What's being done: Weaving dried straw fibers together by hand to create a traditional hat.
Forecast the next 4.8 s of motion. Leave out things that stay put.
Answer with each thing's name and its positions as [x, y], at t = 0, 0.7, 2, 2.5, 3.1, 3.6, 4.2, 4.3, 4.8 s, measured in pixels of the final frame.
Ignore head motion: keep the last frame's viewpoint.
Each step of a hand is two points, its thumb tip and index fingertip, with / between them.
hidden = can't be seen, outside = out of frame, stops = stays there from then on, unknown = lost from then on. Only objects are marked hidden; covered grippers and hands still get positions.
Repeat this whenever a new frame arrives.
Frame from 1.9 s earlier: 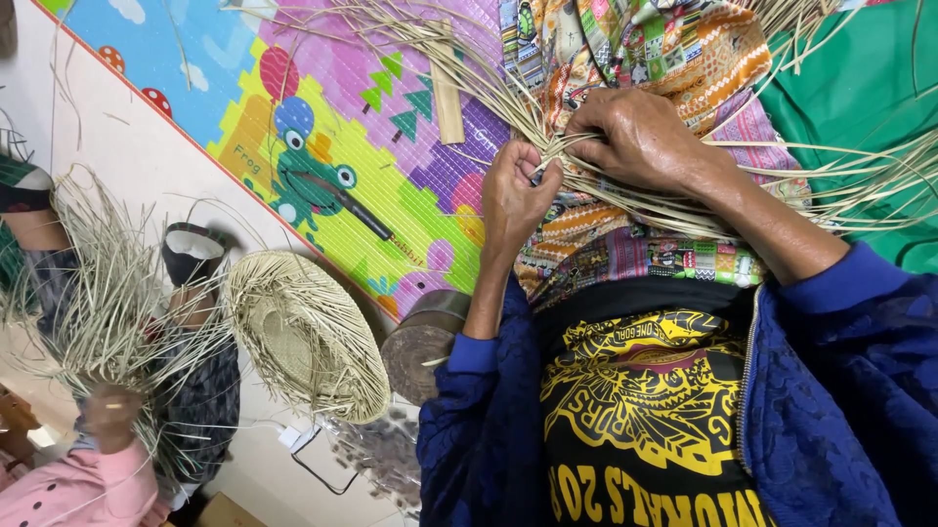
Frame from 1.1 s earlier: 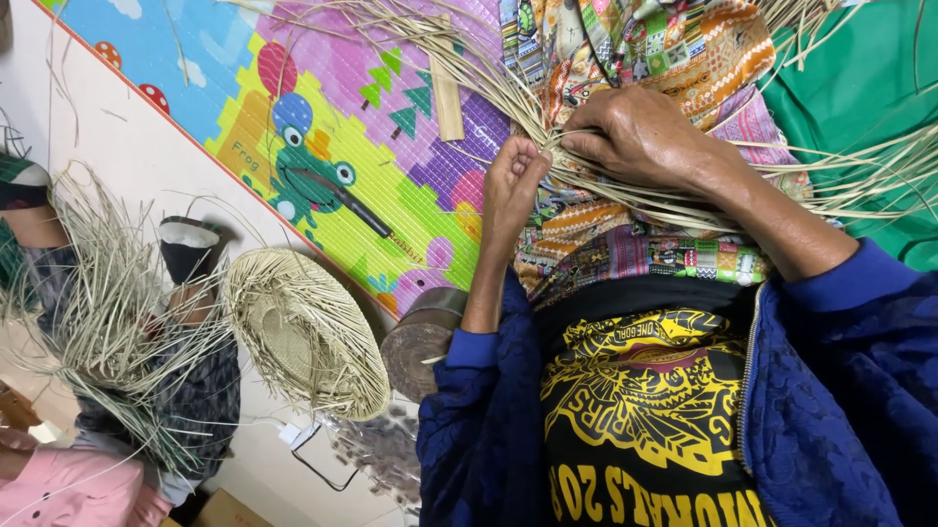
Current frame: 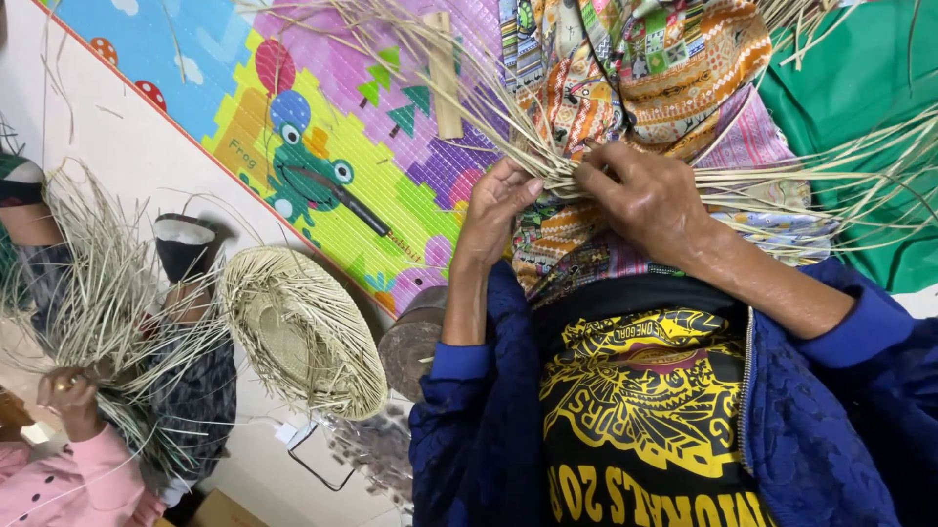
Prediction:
bundle of partly woven straw strips: [560, 176] [562, 177] [553, 184] [554, 181] [550, 181] [546, 182] stops
left hand: [541, 184]/[542, 162] [550, 185]/[550, 173] [542, 189]/[535, 188] [544, 186]/[535, 188] [537, 177]/[531, 181] [530, 181]/[525, 175] [528, 193]/[529, 190] [528, 193]/[529, 191] [523, 188]/[523, 167]
right hand: [592, 168]/[585, 169] [585, 179]/[577, 171] [561, 184]/[565, 181] [558, 178]/[565, 188] [574, 184]/[561, 180] [568, 188]/[554, 185] [566, 183]/[553, 176] stops

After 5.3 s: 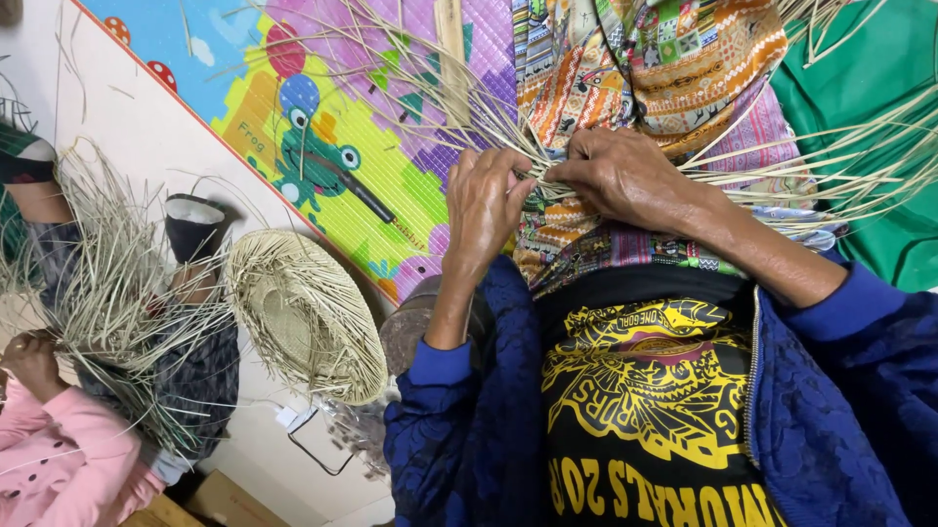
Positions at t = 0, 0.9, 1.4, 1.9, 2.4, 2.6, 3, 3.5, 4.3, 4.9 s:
bundle of partly woven straw strips: [542, 176] [561, 157] [570, 147] [567, 146] [570, 145] [571, 144] [571, 144] [578, 149] stops
left hand: [532, 181]/[524, 171] [544, 167]/[545, 159] [557, 156]/[552, 157] [556, 155]/[552, 157] [560, 152]/[560, 150] [560, 154]/[560, 153] [561, 165]/[563, 153] [561, 167]/[565, 153] [565, 162]/[566, 152] [569, 160]/[568, 153]
right hand: [577, 180]/[554, 177] [597, 144]/[567, 143] [588, 152]/[588, 149] [594, 153]/[567, 153] [586, 157]/[580, 149] [587, 158]/[594, 152] [588, 159]/[593, 153] [601, 162]/[603, 151] [599, 159]/[602, 155] [590, 149]/[606, 147]

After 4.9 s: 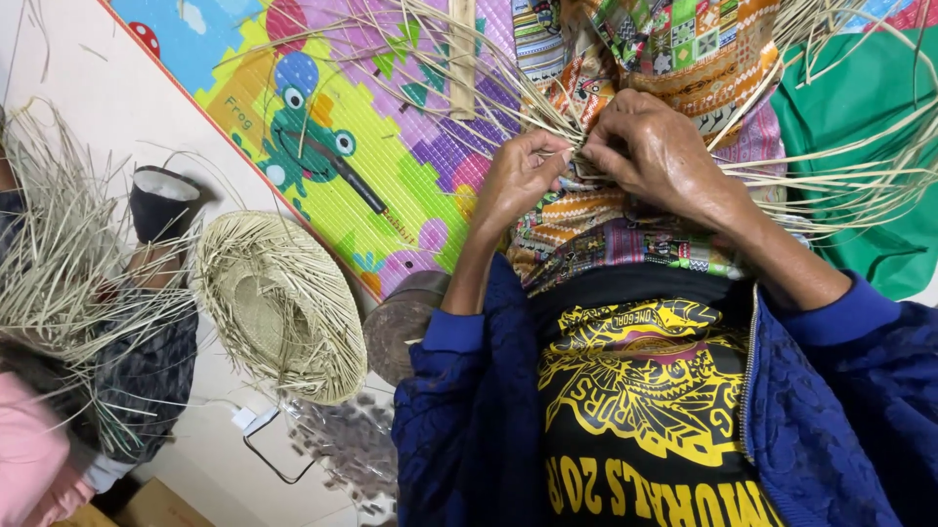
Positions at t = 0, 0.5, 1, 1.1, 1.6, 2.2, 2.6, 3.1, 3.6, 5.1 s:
right hand: [592, 152]/[607, 152] [587, 186]/[599, 180] [606, 154]/[592, 152] [607, 151]/[589, 150] [612, 168]/[616, 167] [616, 151]/[605, 153] [597, 171]/[614, 158] [600, 145]/[595, 159] [610, 138]/[609, 118] [601, 174]/[590, 166]

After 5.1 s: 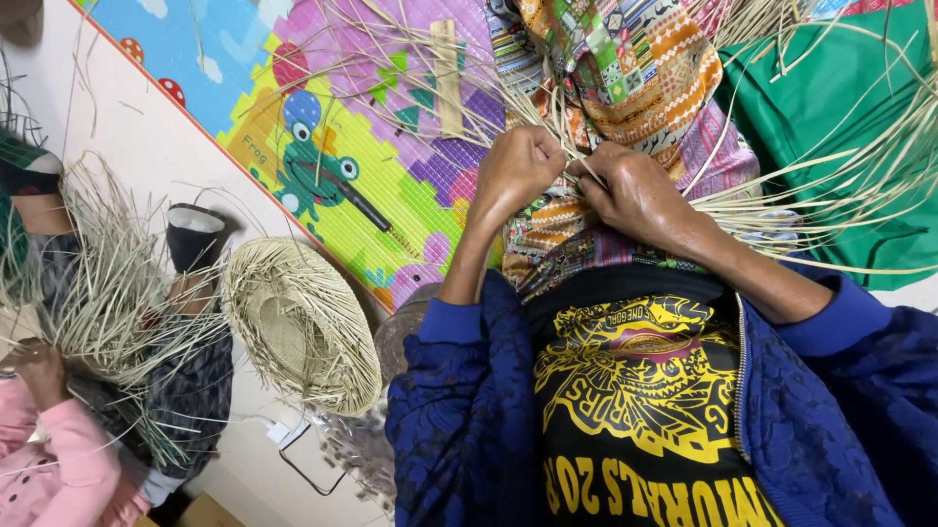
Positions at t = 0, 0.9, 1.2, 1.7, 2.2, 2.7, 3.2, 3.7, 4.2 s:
left hand: [557, 162]/[556, 166] [564, 160]/[565, 158] [567, 170]/[568, 165] [569, 176]/[565, 170] [572, 180]/[570, 171] [568, 180]/[557, 183] [565, 177]/[553, 178] [543, 165]/[541, 163] [551, 168]/[548, 162]
right hand: [586, 183]/[575, 177] [597, 194]/[603, 197] [604, 196]/[605, 201] [603, 192]/[606, 199] [608, 198]/[606, 195] [663, 231]/[661, 224] [686, 283]/[653, 256] [697, 294]/[694, 278] [861, 267]/[857, 269]

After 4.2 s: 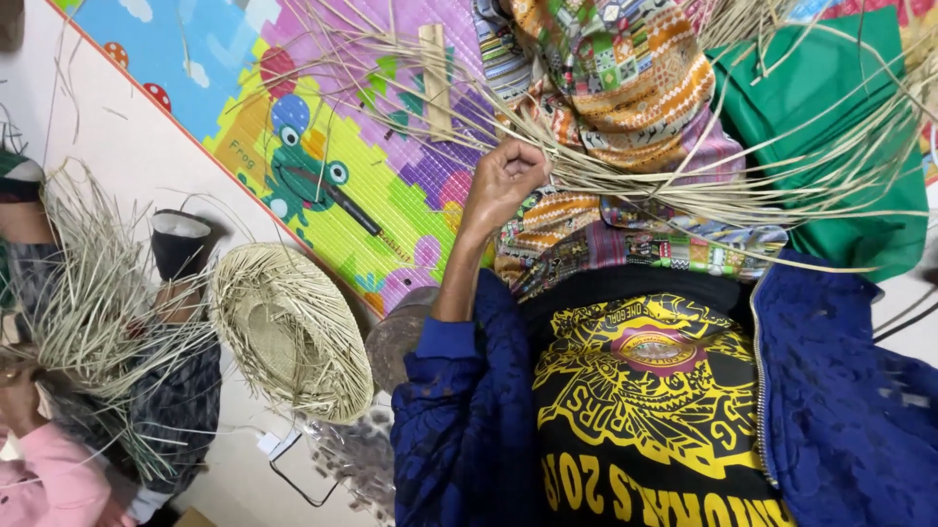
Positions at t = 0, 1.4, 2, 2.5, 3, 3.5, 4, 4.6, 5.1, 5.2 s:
right hand: [857, 269]/[853, 272] [614, 163]/[622, 161] [598, 215]/[600, 218] [571, 195]/[583, 171] [575, 165]/[583, 159] [577, 168]/[585, 167] [581, 194]/[585, 184] [582, 191]/[569, 170] [581, 195]/[581, 188] [575, 197]/[578, 187]

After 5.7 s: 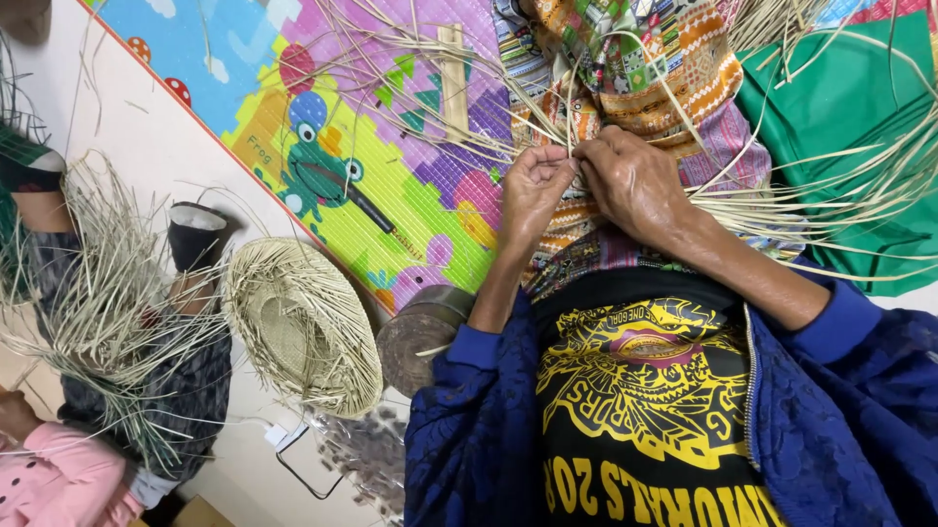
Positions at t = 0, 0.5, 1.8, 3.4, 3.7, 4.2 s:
bundle of partly woven straw strips: [573, 155] [575, 156] [579, 166] [600, 176] [592, 168] [578, 161]
left hand: [573, 166]/[563, 155] [575, 164]/[567, 153] [576, 159]/[570, 150] [589, 173]/[589, 165] [584, 165]/[585, 157] [570, 167]/[568, 160]
right hand: [586, 161]/[581, 150] [589, 162]/[582, 152] [588, 162]/[593, 162] outside [599, 140]/[597, 119] [585, 162]/[587, 158]

